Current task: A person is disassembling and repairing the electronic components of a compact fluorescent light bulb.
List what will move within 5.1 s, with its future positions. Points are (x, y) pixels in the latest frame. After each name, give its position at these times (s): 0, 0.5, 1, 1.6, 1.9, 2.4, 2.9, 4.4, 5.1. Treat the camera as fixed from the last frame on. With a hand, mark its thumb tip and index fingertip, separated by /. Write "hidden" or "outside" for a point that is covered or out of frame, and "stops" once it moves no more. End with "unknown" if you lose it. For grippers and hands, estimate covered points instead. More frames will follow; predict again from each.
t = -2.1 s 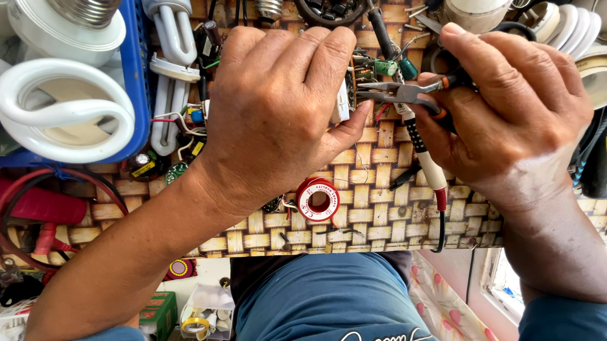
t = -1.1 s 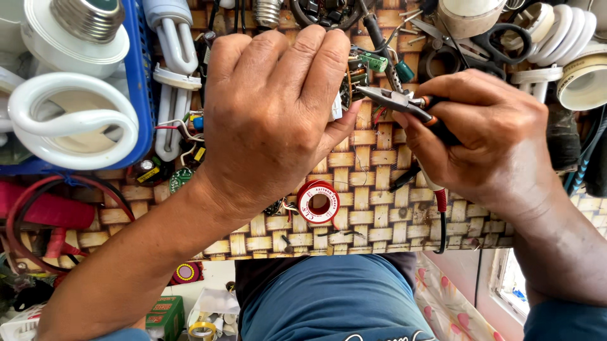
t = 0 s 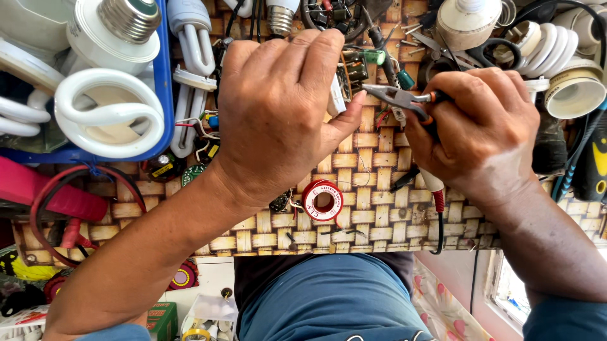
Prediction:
needle-nose pliers with black and orange handles: (415, 102) (420, 111) (471, 86) (446, 86) (479, 90) (423, 96) (420, 90) (487, 69) (461, 66)
white compact fluorescent bulb with open base: (333, 97) (334, 100) (347, 113) (346, 117) (353, 113) (332, 83) (317, 76) (375, 147) (368, 144)
round circuit board with green capacitor: (352, 71) (354, 76) (368, 102) (369, 112) (388, 109) (363, 136) (329, 157) stops
left hand: (358, 99)/(334, 44) (366, 104)/(347, 44) (394, 113)/(375, 60) (393, 138)/(386, 77) (393, 151)/(396, 66) (373, 150)/(356, 32) (327, 59)/(351, 16) (390, 129)/(404, 127) (383, 124)/(391, 126)
right hand: (405, 102)/(442, 119) (417, 106)/(448, 120) (398, 126)/(429, 64) (404, 124)/(410, 92) (421, 123)/(430, 95) (386, 138)/(401, 128) (393, 128)/(388, 122) (415, 122)/(408, 99) (412, 104)/(402, 92)

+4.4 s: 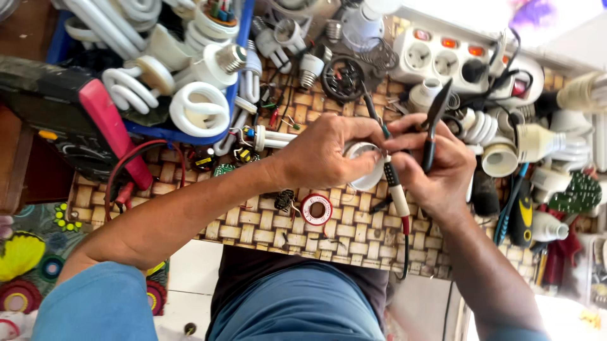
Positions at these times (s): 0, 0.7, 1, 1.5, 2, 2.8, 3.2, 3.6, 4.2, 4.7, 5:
needle-nose pliers with black and orange handles: (432, 128) (419, 124) (407, 130) (412, 143) (398, 143) (409, 140) (406, 142) (413, 137) (423, 136) (432, 134) (420, 142)
white compact fluorescent bulb with open base: (363, 166) (359, 165) (357, 164) (350, 145) (341, 147) (362, 148) (365, 147) (371, 142) (361, 158) (378, 156) (372, 153)
left hand: (374, 155)/(383, 156) (370, 153)/(375, 156) (366, 150)/(372, 152) (368, 130)/(366, 137) (357, 132)/(362, 137) (373, 131)/(372, 134) (379, 131)/(372, 136) (389, 122)/(391, 128) (381, 134)/(380, 141) (385, 144)/(393, 134) (380, 139)/(382, 135)
right hand: (390, 151)/(388, 140) (389, 141)/(384, 135) (386, 141)/(381, 139) (403, 148)/(415, 158) (393, 152)/(403, 147) (400, 151)/(417, 157) (403, 148)/(419, 159) (410, 142)/(423, 162) (537, 121)/(507, 121) (429, 137)/(436, 153) (416, 145)/(422, 153)

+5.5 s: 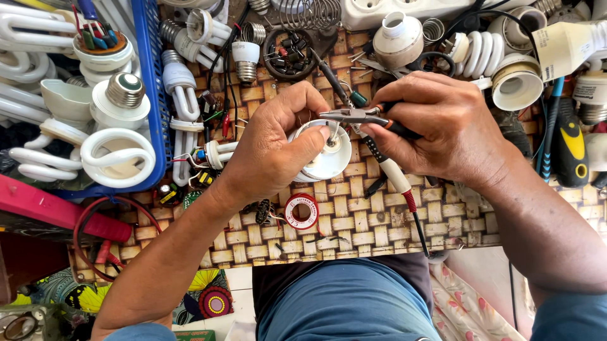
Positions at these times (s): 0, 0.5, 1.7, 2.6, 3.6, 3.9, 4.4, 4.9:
needle-nose pliers with black and orange handles: (369, 117) (367, 112) (361, 120) (390, 74) (362, 81) (373, 73) (360, 96) (353, 102)
white compact fluorescent bulb with open base: (322, 152) (316, 149) (312, 128) (316, 114) (303, 110) (319, 111) (311, 128) (309, 132)
left hand: (326, 131)/(325, 126) (326, 118)/(315, 130) (319, 130)/(327, 91) (352, 142)/(312, 55) (337, 129)/(300, 73) (322, 144)/(310, 74) (309, 111)/(304, 98) (311, 111)/(315, 103)
right hand: (366, 125)/(392, 129) (363, 120)/(389, 126) (336, 165)/(352, 139) (351, 125)/(357, 117) (338, 136)/(348, 135) (334, 140)/(358, 133) (329, 158)/(345, 142) (324, 163)/(341, 145)

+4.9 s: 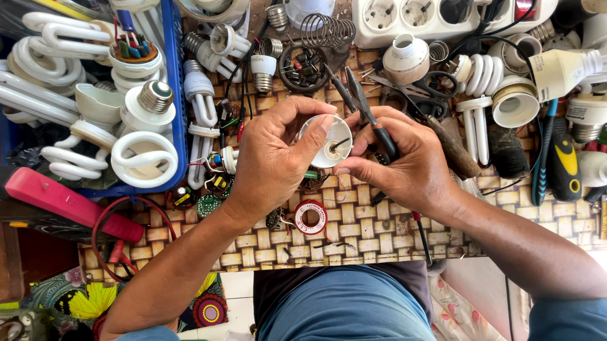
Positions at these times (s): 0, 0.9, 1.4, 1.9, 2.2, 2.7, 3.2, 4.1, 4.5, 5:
needle-nose pliers with black and orange handles: (368, 116) (377, 124) (377, 127) (374, 125) (376, 124) (374, 129) (372, 128) (362, 123) (396, 103) (367, 127)
white compact fluorescent bulb with open base: (326, 141) (317, 142) (322, 146) (318, 147) (320, 147) (320, 149) (322, 151) (316, 150) (311, 142) (306, 142)
left hand: (329, 122)/(332, 114) (320, 114)/(318, 112) (326, 119)/(325, 116) (321, 114)/(321, 114) (323, 117)/(323, 115) (325, 119)/(328, 116) (328, 121)/(324, 123) (322, 119)/(317, 126) (305, 103)/(311, 109) (298, 112)/(307, 112)
right hand: (339, 171)/(355, 154) (366, 133)/(385, 144) (367, 134)/(392, 148) (365, 135)/(387, 146) (366, 134)/(387, 147) (364, 134)/(389, 147) (365, 131)/(384, 146) (358, 130)/(377, 138) (386, 101)/(385, 117) (356, 137)/(377, 146)

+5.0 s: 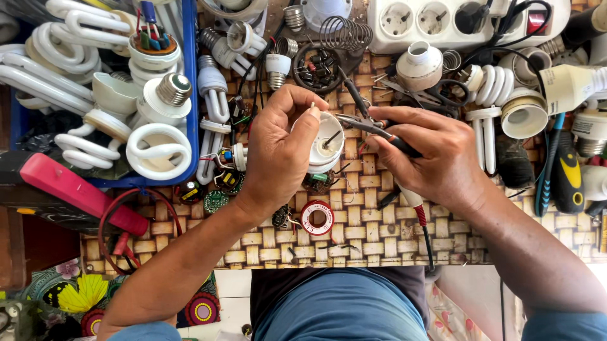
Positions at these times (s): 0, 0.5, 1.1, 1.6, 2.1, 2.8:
needle-nose pliers with black and orange handles: (381, 131) (375, 133) (379, 133) (380, 135) (380, 127) (429, 96)
white compact fluorescent bulb with open base: (322, 142) (325, 148) (326, 147) (328, 151) (332, 149) (315, 138)
left hand: (316, 112)/(324, 112) (323, 115)/(332, 121) (330, 118)/(327, 120) (332, 123)/(330, 121) (339, 115)/(337, 123) (319, 98)/(319, 107)
right hand: (370, 140)/(390, 150) (369, 141)/(395, 150) (370, 139)/(388, 149) (371, 140)/(393, 152) (378, 134)/(396, 152) (416, 102)/(440, 106)

